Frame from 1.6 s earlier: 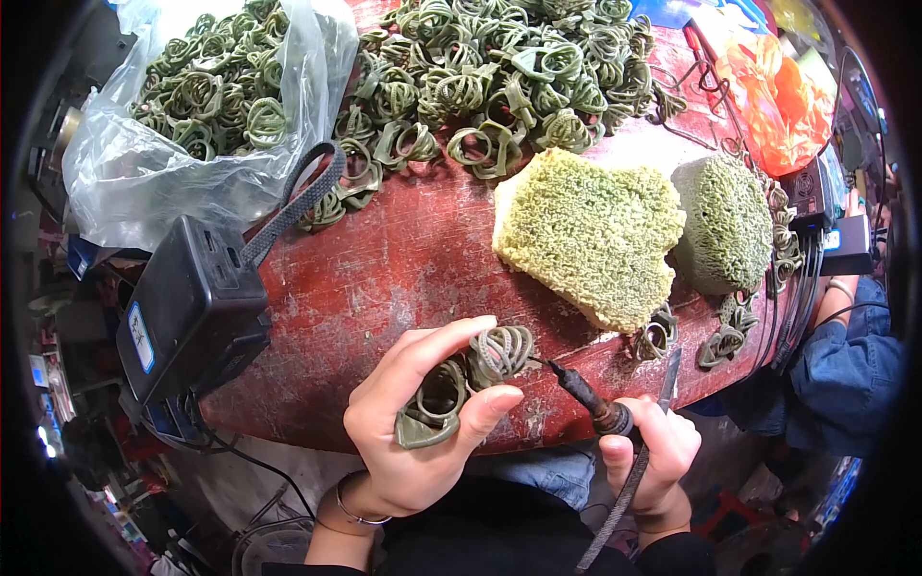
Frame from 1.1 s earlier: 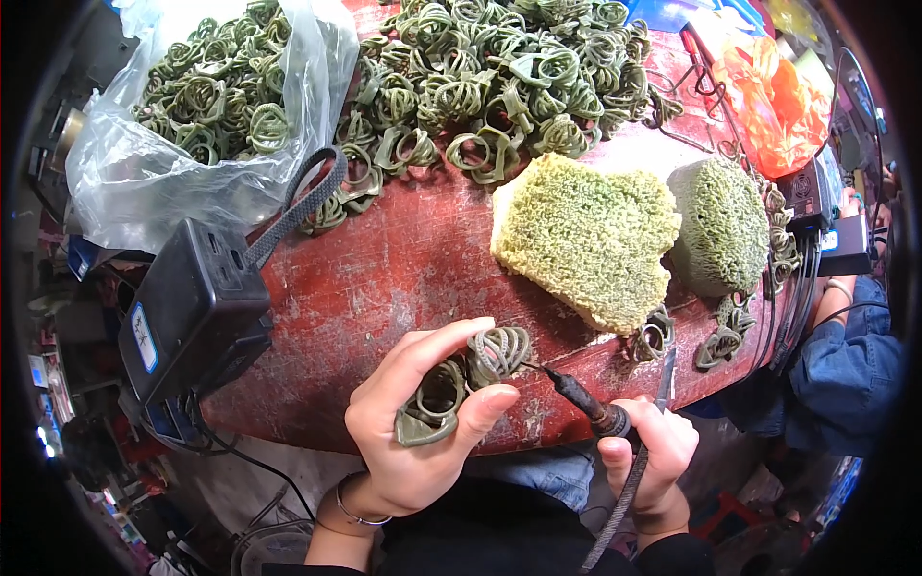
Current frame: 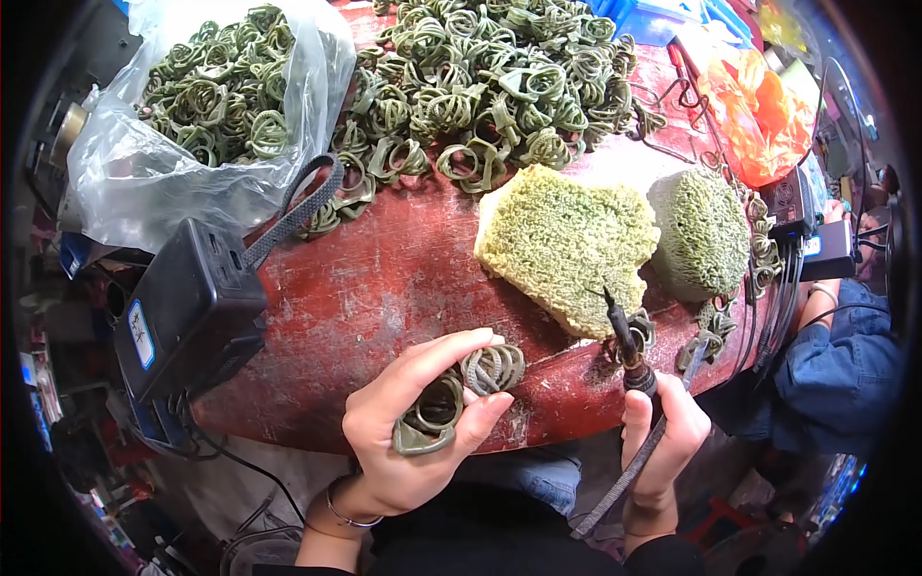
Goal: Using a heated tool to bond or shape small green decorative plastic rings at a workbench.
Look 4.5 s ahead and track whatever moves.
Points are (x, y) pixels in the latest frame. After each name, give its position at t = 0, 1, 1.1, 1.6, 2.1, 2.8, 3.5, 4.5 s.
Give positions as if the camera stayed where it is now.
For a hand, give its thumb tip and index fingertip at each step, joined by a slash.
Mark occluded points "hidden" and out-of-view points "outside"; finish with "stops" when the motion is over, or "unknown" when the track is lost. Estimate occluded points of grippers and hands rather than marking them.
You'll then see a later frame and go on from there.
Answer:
soldering iron: (632, 357) (634, 391) (637, 393) (641, 396) (660, 436) (712, 488) (724, 480) (702, 518)
thin metal file: (650, 444) (633, 476) (633, 479) (635, 482) (669, 473) (586, 465) (634, 432) (590, 476)
bunch of green plastic rings: (457, 395) (466, 430) (462, 438) (475, 450) (474, 447) (506, 483) (508, 475) (502, 495)
left hand: (502, 400)/(476, 338) (476, 424)/(522, 380) (460, 423)/(526, 383) (449, 398)/(534, 385) (446, 390)/(519, 388) (508, 442)/(558, 397) (502, 412)/(570, 414) (498, 431)/(581, 431)
right hand: (622, 397)/(640, 383) (631, 427)/(606, 414) (635, 429)/(607, 415) (639, 432)/(609, 416) (652, 484)/(597, 482) (604, 527)/(583, 483) (650, 502)/(614, 442) (608, 537)/(587, 493)

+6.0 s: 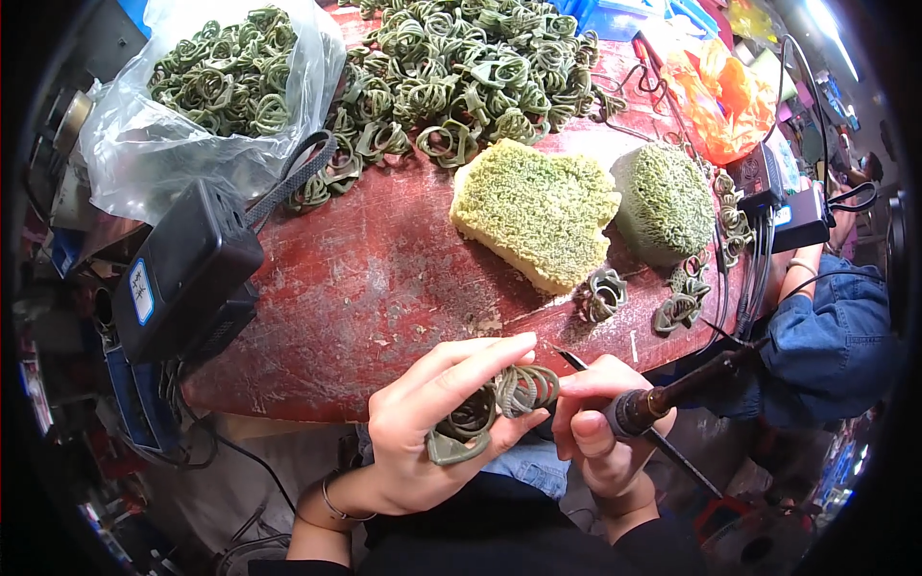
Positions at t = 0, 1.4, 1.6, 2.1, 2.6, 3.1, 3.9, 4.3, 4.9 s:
soldering iron: (663, 399) (663, 396) (665, 407) (650, 401) (639, 402) (630, 377) (585, 338) (578, 351) (567, 352)
thin metal file: (648, 432) (655, 431) (657, 438) (646, 438) (635, 440) (626, 421) (610, 394) (608, 403) (603, 406)
bunch of green plastic rings: (493, 406) (507, 423) (507, 421) (492, 407) (486, 410) (469, 388) hidden hidden hidden
green plastic ring: (341, 168) (341, 168) (341, 168) (341, 168) (341, 168) hidden hidden hidden (370, 170)
left hand: (526, 410)/(517, 335) (540, 429)/(526, 342) (542, 436)/(521, 335) (549, 455)/(505, 323) (538, 445)/(499, 330) (516, 421)/(495, 312) (239, 29)/(216, 12) (376, 292)/(359, 234) (379, 232)/(369, 179)
right hand: (569, 424)/(560, 383) (566, 423)/(560, 398) (565, 429)/(560, 404) (556, 422)/(549, 399) (541, 419)/(543, 390) (547, 397)/(542, 369) (527, 367)/(524, 351) (522, 381)/(520, 363) (513, 384)/(515, 363)

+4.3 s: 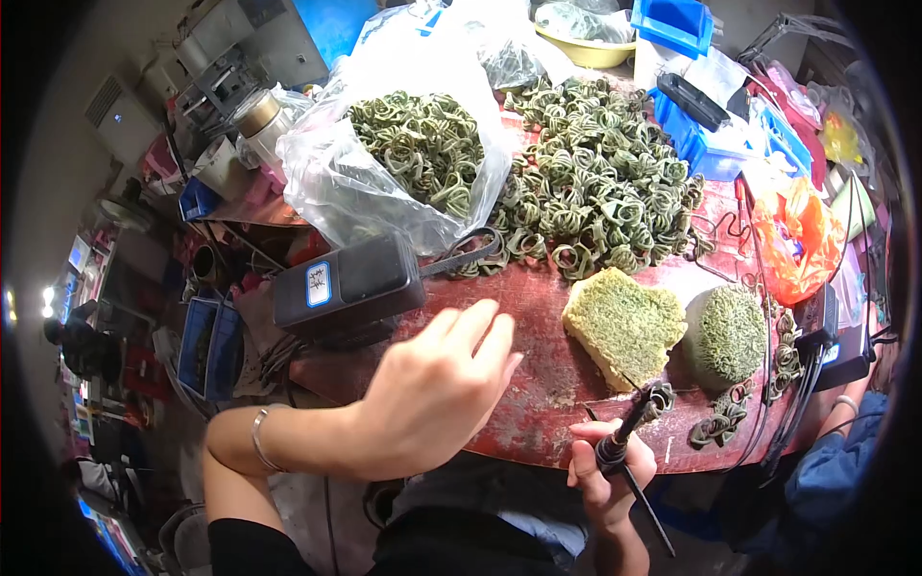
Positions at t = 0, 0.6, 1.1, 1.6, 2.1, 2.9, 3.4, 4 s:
green plastic ring: hidden hidden (538, 375) (510, 362) (578, 417) (579, 405) stops
green plastic ring: hidden (513, 262) (555, 337) stops
left hand: (500, 347)/(503, 307) (506, 309)/(510, 268) (532, 394)/(548, 349) (509, 382)/(519, 362) (567, 440)/(563, 382) (573, 451)/(583, 383) unknown

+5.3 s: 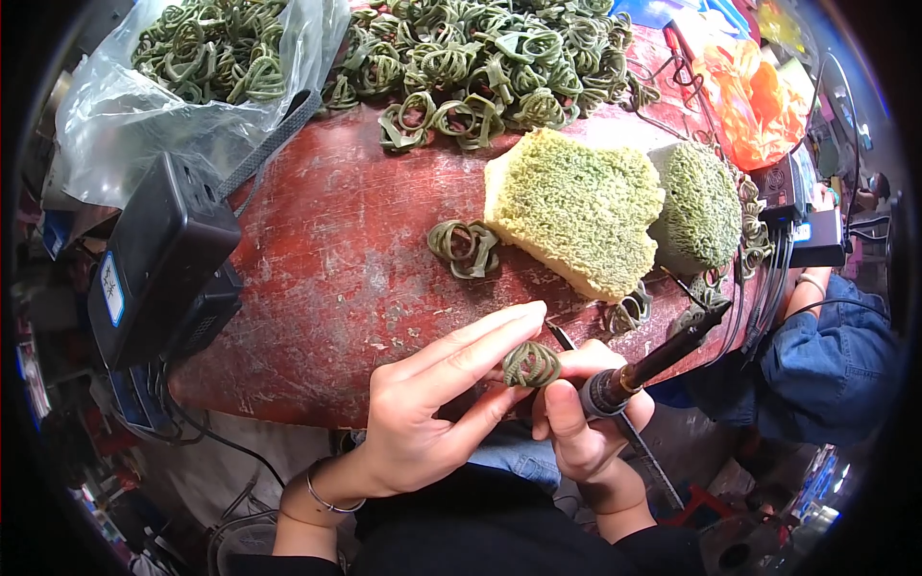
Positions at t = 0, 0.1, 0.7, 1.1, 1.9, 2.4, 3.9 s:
soldering iron: (631, 379) (630, 379) (635, 372) (616, 371) (621, 374) (624, 374) (579, 388)
thin metal file: (624, 423) (624, 424) (627, 419) (623, 424) (623, 423) (625, 425) (612, 449)
green plastic ring: (530, 366) (529, 364) (511, 354) (530, 358) (533, 360) (529, 356) (482, 345)
left hand: (510, 384)/(528, 318) (506, 385)/(525, 316) (496, 375)/(517, 304) (505, 379)/(531, 306) (536, 402)/(527, 319) (531, 399)/(528, 318) (493, 388)/(480, 306)
right hand: (538, 392)/(546, 367) (538, 392)/(545, 367) (553, 391)/(551, 361) (530, 390)/(543, 368) (538, 389)/(553, 365) (539, 394)/(548, 365) (555, 425)/(581, 391)

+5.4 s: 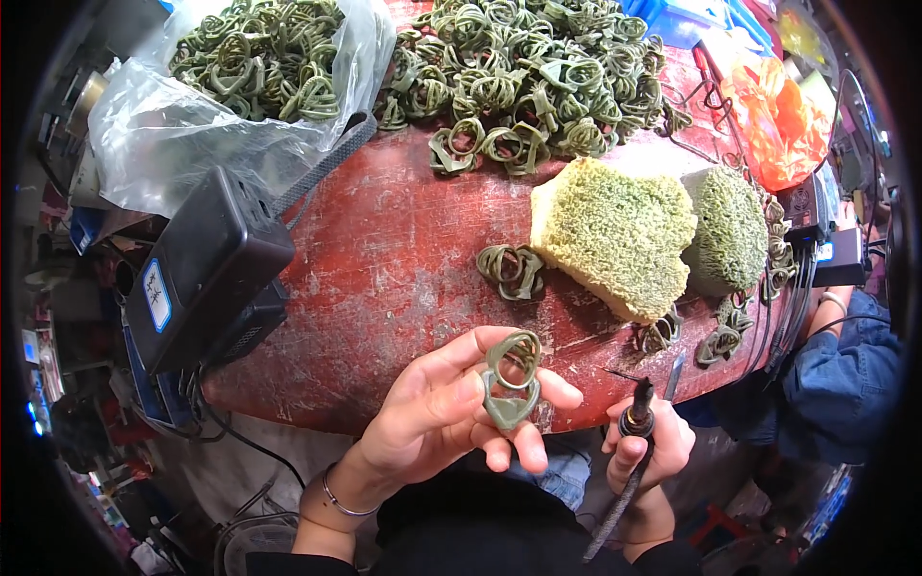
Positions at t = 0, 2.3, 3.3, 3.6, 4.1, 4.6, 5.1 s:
soldering iron: (640, 409) (600, 396) (600, 397) (637, 406) (711, 340) (668, 382) (601, 397)
thin metal file: (638, 472) (628, 460) (629, 458) (644, 466) (694, 425) (672, 458) (631, 465)
green plastic ring: (510, 380) (501, 369) (506, 369) (504, 370) (494, 352) (521, 357) (520, 363)
left hand: (473, 371)/(532, 339) (472, 369)/(502, 334) (482, 359)/(509, 339) (475, 352)/(508, 323) (500, 392)/(486, 293) (526, 398)/(512, 307) (525, 400)/(517, 311)
right hand: (612, 439)/(617, 410) (570, 426)/(609, 404) (569, 426)/(607, 404) (600, 433)/(629, 403) (688, 368)/(713, 364) (644, 412)/(661, 401) (577, 433)/(604, 414)

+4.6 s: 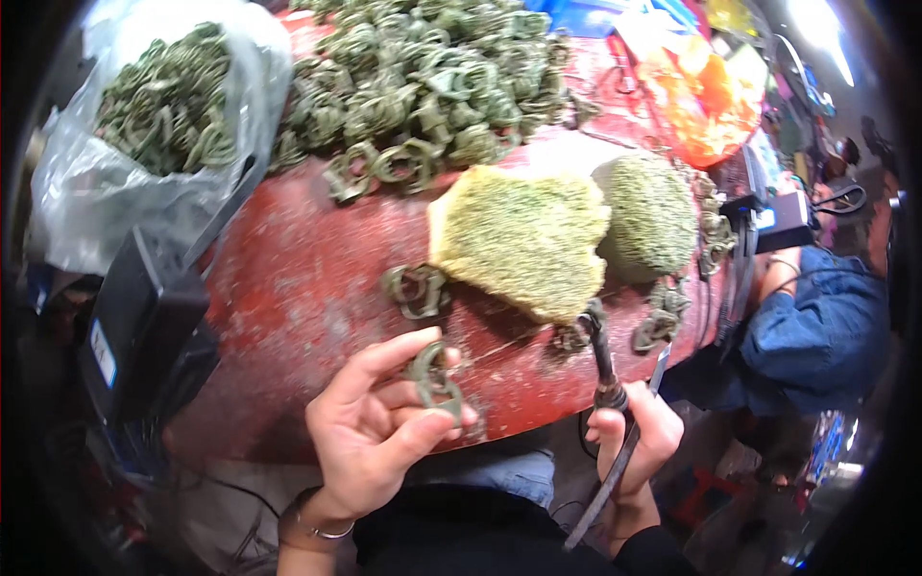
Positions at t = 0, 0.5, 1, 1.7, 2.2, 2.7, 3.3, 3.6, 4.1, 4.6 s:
soldering iron: (606, 377) (537, 403) (538, 402) (538, 403) (539, 403) (578, 399) (648, 328) (644, 326) (535, 409) (534, 407)
thin metal file: (625, 451) (581, 465) (583, 465) (583, 464) (582, 465) (600, 468) (644, 413) (643, 413) (576, 469) (577, 468)
green plastic ring: (435, 380) (435, 387) (433, 386) (431, 385) (430, 385) (429, 387) (420, 383) (409, 388) (423, 390) (423, 393)
right hand: (585, 411)/(604, 396) (518, 442)/(545, 418) (518, 440)/(547, 414) (520, 440)/(543, 415) (519, 439)/(544, 414) (552, 431)/(573, 408) (627, 357)/(656, 352) (626, 362)/(650, 355) (515, 447)/(539, 420) (515, 443)/(539, 419)

